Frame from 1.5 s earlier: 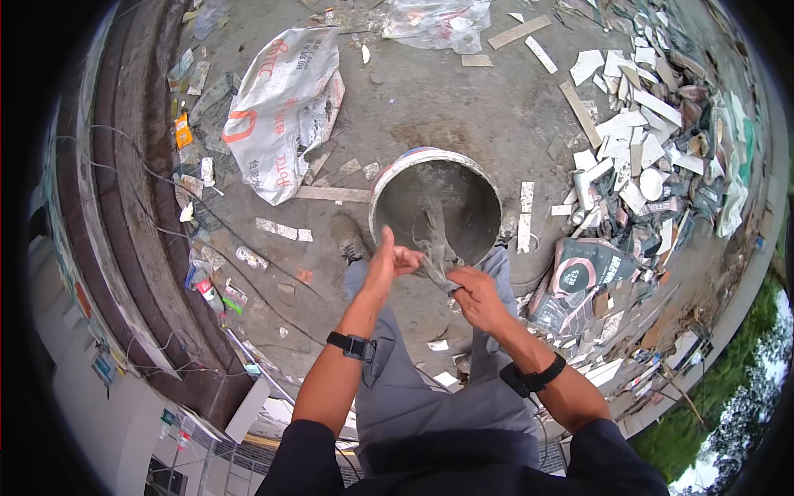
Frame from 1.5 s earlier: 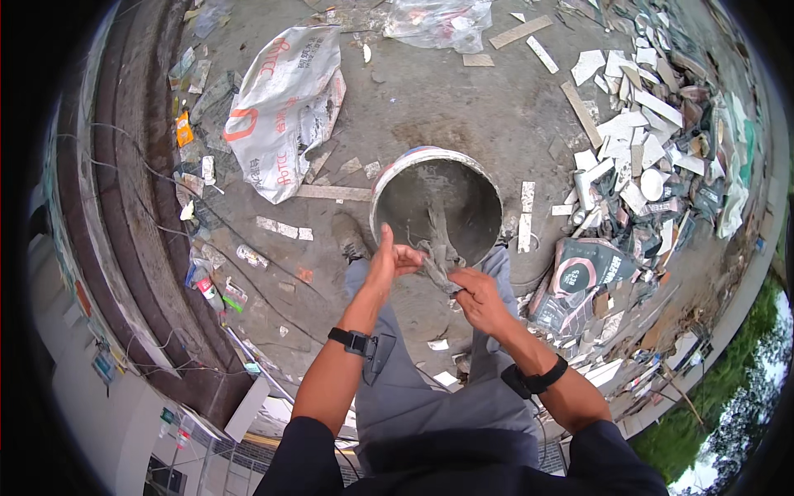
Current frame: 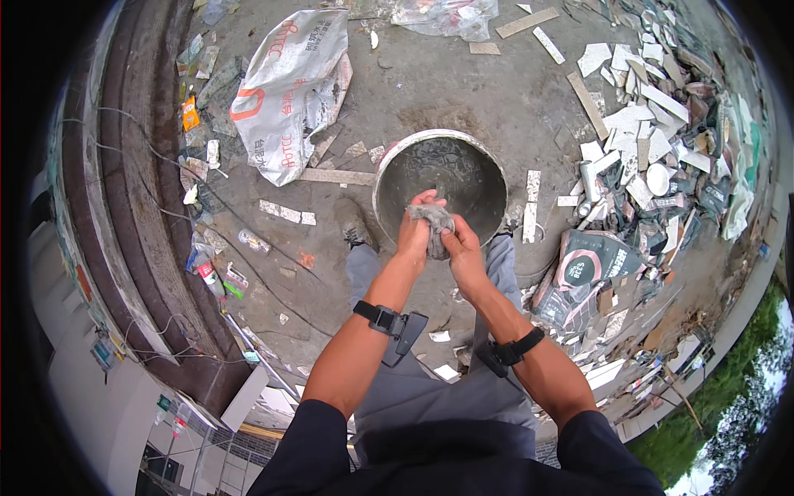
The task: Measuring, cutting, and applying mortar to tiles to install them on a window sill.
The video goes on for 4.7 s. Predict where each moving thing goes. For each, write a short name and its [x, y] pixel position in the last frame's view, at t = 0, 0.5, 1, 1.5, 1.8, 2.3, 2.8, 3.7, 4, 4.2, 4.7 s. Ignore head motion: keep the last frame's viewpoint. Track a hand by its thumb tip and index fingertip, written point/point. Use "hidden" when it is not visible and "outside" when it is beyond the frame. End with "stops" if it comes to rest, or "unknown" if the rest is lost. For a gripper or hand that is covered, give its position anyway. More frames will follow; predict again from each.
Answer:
gray cloth rag: [434, 224] [469, 240] [453, 247] [398, 248] [434, 199] [428, 174] [425, 201] [435, 220] [444, 222] [422, 245] [436, 214]
left hand: [421, 200]/[426, 193] [448, 254]/[436, 246] [431, 278]/[421, 262] [477, 340]/[472, 314] [434, 219]/[428, 205] [424, 182]/[413, 173] [418, 203]/[413, 199] [474, 267]/[472, 234] [425, 250]/[432, 243] [415, 214]/[435, 218] [423, 225]/[430, 223]
right hand: [437, 234]/[429, 222] [498, 232]/[498, 222] [526, 262]/[531, 249] [573, 284]/[563, 236] [476, 223]/[479, 218] [441, 179]/[443, 168] [431, 192]/[431, 188] [473, 225]/[464, 228] [478, 264]/[472, 248] [488, 327]/[473, 311] [481, 252]/[466, 235]

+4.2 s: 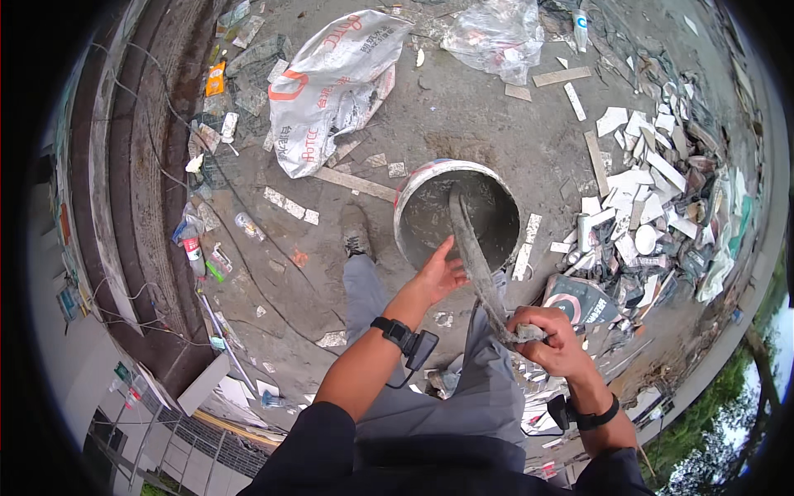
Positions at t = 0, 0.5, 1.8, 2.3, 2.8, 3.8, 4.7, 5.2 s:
gray cloth rag: [479, 270] [473, 244] [457, 219] [459, 239] [485, 256] [480, 271] hidden hidden
left hand: [450, 239]/[463, 246] [452, 250]/[458, 250] [451, 205]/[446, 205] [456, 220]/[464, 229] [457, 258]/[463, 249] [475, 276]/[475, 244] [514, 308]/[510, 295] [519, 339]/[519, 329]
right hand: [522, 349]/[513, 333] [515, 286]/[505, 268] [460, 224]/[460, 213] [464, 273]/[464, 256] [508, 243]/[509, 235] [479, 262]/[489, 253] [509, 256]/[503, 264] [495, 279]/[484, 291]

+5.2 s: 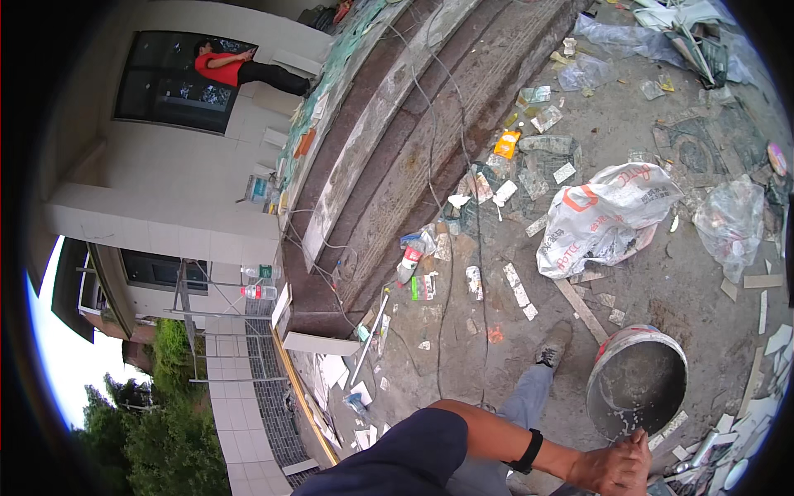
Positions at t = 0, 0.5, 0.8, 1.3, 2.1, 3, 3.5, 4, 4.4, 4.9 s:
gray cloth rag: hidden hidden [609, 479] [624, 437] hidden hidden [427, 404] [398, 358] [385, 337] hidden
left hand: [622, 490]/[628, 483] outside outside [607, 477]/[616, 478] [426, 376]/[427, 358] outside/[378, 486] outside outside outside [362, 488]/[364, 486]
right hand: [636, 440]/[621, 445] [631, 453]/[616, 463] [613, 434]/[600, 451] [637, 414]/[616, 420] [703, 454]/[722, 428] [569, 445]/[533, 417] [437, 429]/[437, 410] [393, 350]/[400, 345] [389, 350]/[395, 343] [363, 366]/[368, 360]

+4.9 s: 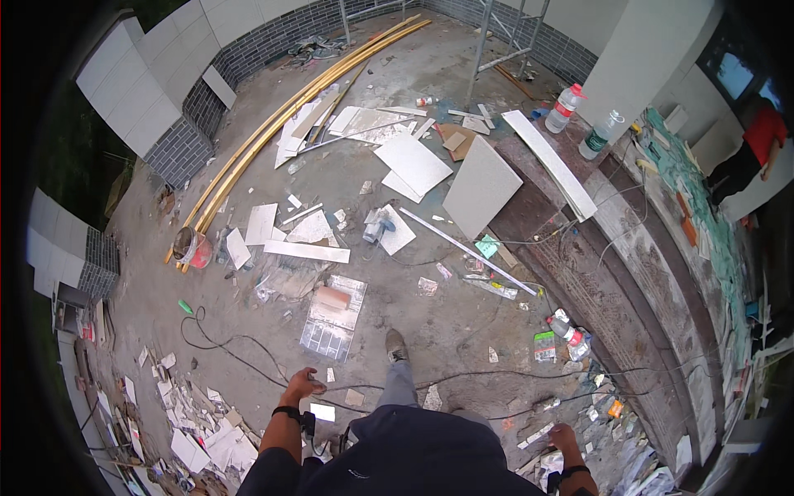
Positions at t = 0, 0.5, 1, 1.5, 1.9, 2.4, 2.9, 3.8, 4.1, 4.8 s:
gray cloth rag: hidden hidden hidden hidden hidden [492, 52] [554, 60] [613, 85] [623, 103] hidden
left hand: [325, 388]/[315, 372] [310, 306]/[302, 293] [257, 294]/[250, 289] [266, 193]/[264, 189] [375, 55]/[377, 56] [496, 37]/[499, 41] [552, 44]/[554, 47] [568, 39]/[567, 40] [584, 47]/[585, 47] [621, 86]/[626, 86]
right hand: [550, 432]/[553, 431] [532, 345]/[534, 346] [480, 234]/[482, 234] [473, 179]/[480, 186] [446, 61]/[458, 64] [516, 52]/[509, 53] [559, 56]/[563, 61] [609, 78]/[618, 86] [620, 100]/[625, 108] [628, 62]/[631, 65]

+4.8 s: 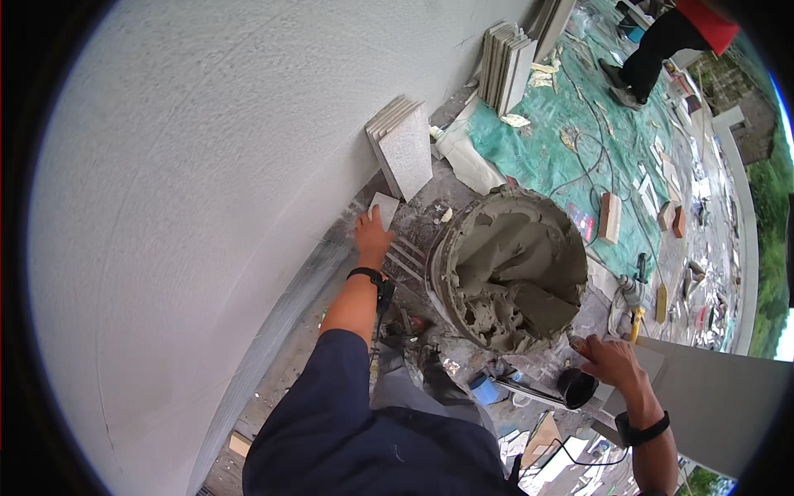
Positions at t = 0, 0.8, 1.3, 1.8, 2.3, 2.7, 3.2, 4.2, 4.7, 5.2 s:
small cut white tile: [383, 208] [375, 222] [324, 361] [282, 431] [283, 464] outside outside outside outside hidden
mortar trowel: [553, 317] [548, 322] [597, 362] [574, 341] [385, 375] [269, 373] [236, 418] outside outside outside
left hand: [390, 233]/[376, 206] [370, 237]/[357, 218] [308, 380]/[319, 334] [294, 444]/[281, 428] [296, 470]/[284, 461] outside outside outside outside unknown
right hand: [584, 367]/[595, 354] [543, 391]/[558, 374] [581, 418]/[586, 405] [589, 363]/[584, 371] [432, 362]/[450, 361] [295, 372]/[298, 368] [234, 416]/[236, 411] outside outside outside

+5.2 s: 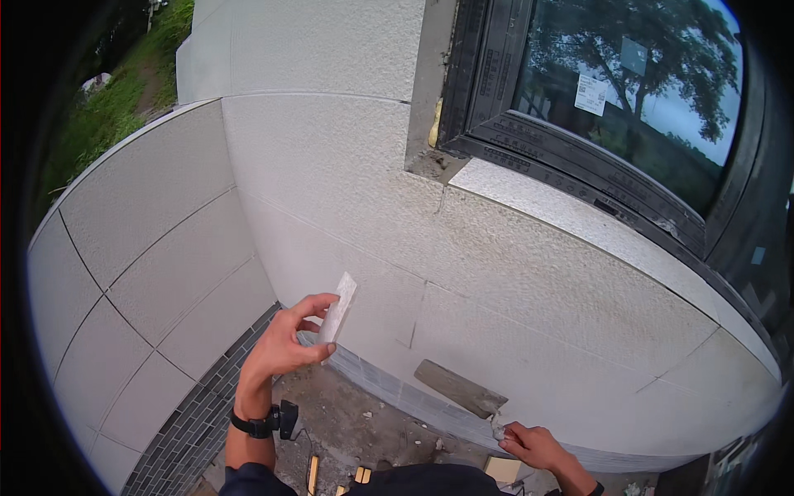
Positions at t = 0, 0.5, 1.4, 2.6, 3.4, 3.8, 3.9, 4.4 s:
small cut white tile: [337, 312] [455, 133] [432, 160] [296, 343] [317, 410] [318, 415] stops
mortar trowel: [468, 393] [449, 398] [448, 403] [595, 276] [467, 111] [455, 121] [453, 126] [440, 128]
left hand: [331, 353]/[337, 302] [459, 151]/[461, 112] [443, 170]/[440, 140] [294, 366]/[285, 324] [317, 424]/[311, 402] [318, 428]/[311, 407] unknown
right hand: [501, 445]/[508, 435] [482, 443]/[487, 436] [486, 444]/[487, 436] [632, 377]/[651, 332] [546, 66]/[536, 57] [522, 68]/[521, 63] [520, 72]/[519, 66] [507, 64]/[502, 63]

